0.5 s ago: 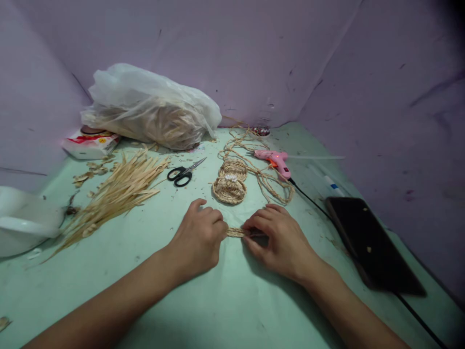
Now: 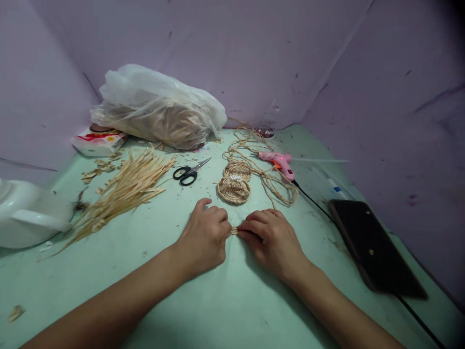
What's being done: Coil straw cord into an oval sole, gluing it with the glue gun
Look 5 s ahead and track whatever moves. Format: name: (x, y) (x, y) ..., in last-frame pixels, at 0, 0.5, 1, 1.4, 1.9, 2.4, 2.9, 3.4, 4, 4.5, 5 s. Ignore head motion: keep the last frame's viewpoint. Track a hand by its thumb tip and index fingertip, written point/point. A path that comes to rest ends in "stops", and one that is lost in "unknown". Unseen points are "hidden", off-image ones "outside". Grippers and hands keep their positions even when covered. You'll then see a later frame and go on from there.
narrow coiled straw sole: (234, 231) (228, 231) (230, 230) (230, 230) (232, 236) (237, 236) (246, 243) (227, 231) (225, 226) (219, 223) (219, 222)
left hand: (227, 231)/(231, 236) (213, 230)/(215, 232) (205, 214)/(202, 226) (212, 215)/(208, 227) (238, 240)/(219, 245) (249, 246)/(223, 246) (238, 239)/(229, 236) (210, 226)/(216, 230) (205, 222)/(214, 224) (222, 243)/(217, 255) (219, 241)/(224, 239)
right hand: (240, 231)/(237, 234) (242, 234)/(240, 233) (243, 234)/(239, 234) (241, 236)/(239, 234) (247, 240)/(234, 241) (254, 241)/(250, 249) (273, 212)/(275, 224) (317, 195)/(314, 212) (242, 238)/(238, 238) (244, 235)/(241, 230) (239, 240)/(234, 242)

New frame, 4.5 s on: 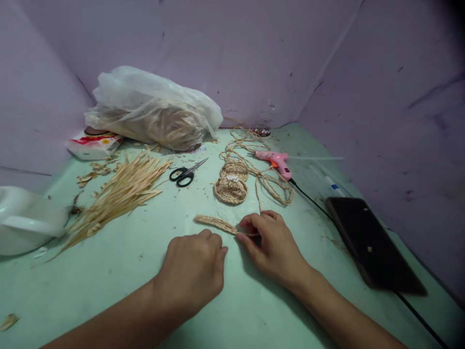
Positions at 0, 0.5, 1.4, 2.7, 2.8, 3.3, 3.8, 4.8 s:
narrow coiled straw sole: (217, 223) (216, 222) (223, 237) (223, 219) (223, 219) (225, 218) (225, 219) (226, 224)
left hand: (219, 244)/(215, 256) (217, 242)/(222, 239) (219, 240)/(217, 249) (224, 237)/(228, 236) (225, 239)/(230, 237) (227, 245)/(230, 242) (225, 250)/(229, 246) (216, 248)/(217, 254)
right hand: (242, 235)/(239, 230) (237, 240)/(232, 242) (234, 242)/(229, 243) (240, 239)/(238, 243) (240, 238)/(237, 243) (240, 245)/(233, 251) (236, 248)/(236, 254) (242, 238)/(241, 239)

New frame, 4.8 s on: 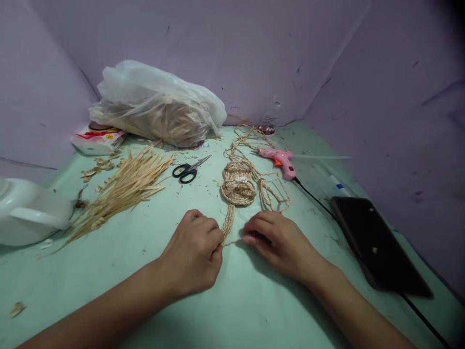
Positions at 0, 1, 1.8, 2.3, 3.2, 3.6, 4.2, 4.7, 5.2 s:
pink glue gun: (281, 159) (281, 159) (281, 159) (281, 159) (281, 159) (282, 166) (284, 194) (258, 205) (264, 210)
woven straw sandal: (238, 184) (238, 184) (214, 162) (218, 166) stops
long braided straw cord: (266, 184) (266, 188) (269, 177) (260, 165) (264, 180) stops
left hand: (219, 244)/(219, 251) (209, 234)/(215, 241) (205, 236)/(213, 243) (203, 236)/(211, 244) (200, 241)/(211, 245) (201, 240)/(211, 244) (205, 237)/(213, 242) (210, 238)/(216, 243) (211, 232)/(217, 238)
right hand: (244, 235)/(244, 236) (253, 230)/(249, 235) (229, 181)/(227, 181) (259, 168)/(255, 168) (298, 152)/(298, 149) unknown

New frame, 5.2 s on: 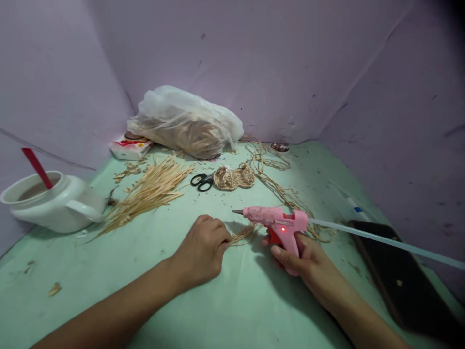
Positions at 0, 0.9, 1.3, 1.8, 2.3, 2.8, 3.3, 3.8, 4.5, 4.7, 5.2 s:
pink glue gun: (281, 224) (293, 258) (290, 255) (289, 254) (283, 256) (280, 260) (279, 260) (279, 260) (283, 259) stops
right hand: (267, 246)/(265, 244) (290, 277)/(278, 275) (288, 276)/(274, 267) (287, 276)/(272, 268) (283, 276)/(270, 268) (280, 279)/(269, 271) (279, 280)/(269, 275) (280, 281)/(272, 280) (283, 279)/(281, 287) (284, 281)/(298, 304) (287, 278)/(300, 301)

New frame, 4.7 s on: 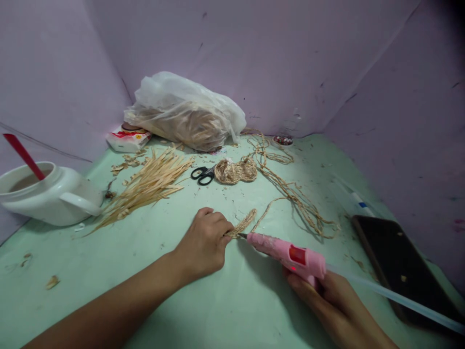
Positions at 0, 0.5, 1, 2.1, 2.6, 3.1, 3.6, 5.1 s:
pink glue gun: (291, 256) (292, 254) (294, 254) (299, 248) (302, 243) (304, 240) (305, 235) (305, 230)
right hand: (287, 276)/(300, 299) (289, 273)/(303, 295) (290, 271)/(284, 273) (293, 264)/(287, 264) (297, 259)/(297, 272) (298, 257)/(298, 267) (299, 251)/(298, 259) (298, 243)/(302, 257)

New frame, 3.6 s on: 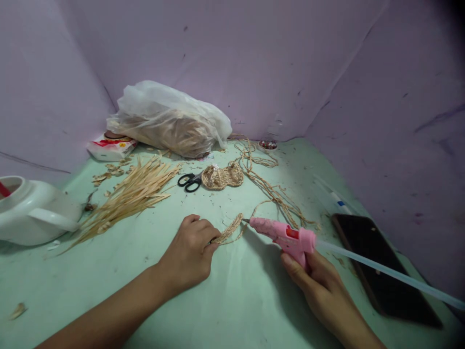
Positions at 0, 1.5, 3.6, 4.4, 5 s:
pink glue gun: (288, 238) (287, 233) (285, 172) (280, 175) (280, 175)
long braided straw cord: (272, 193) (272, 193) (272, 193) (271, 195) (264, 200)
left hand: (214, 241)/(222, 242) (214, 241)/(222, 242) (212, 241)/(222, 240) (206, 242)/(216, 238) (207, 248)/(217, 239)
right hand: (282, 253)/(283, 262) (282, 246)/(287, 259) (282, 168)/(286, 167) (247, 234)/(242, 229) (234, 257)/(235, 262)

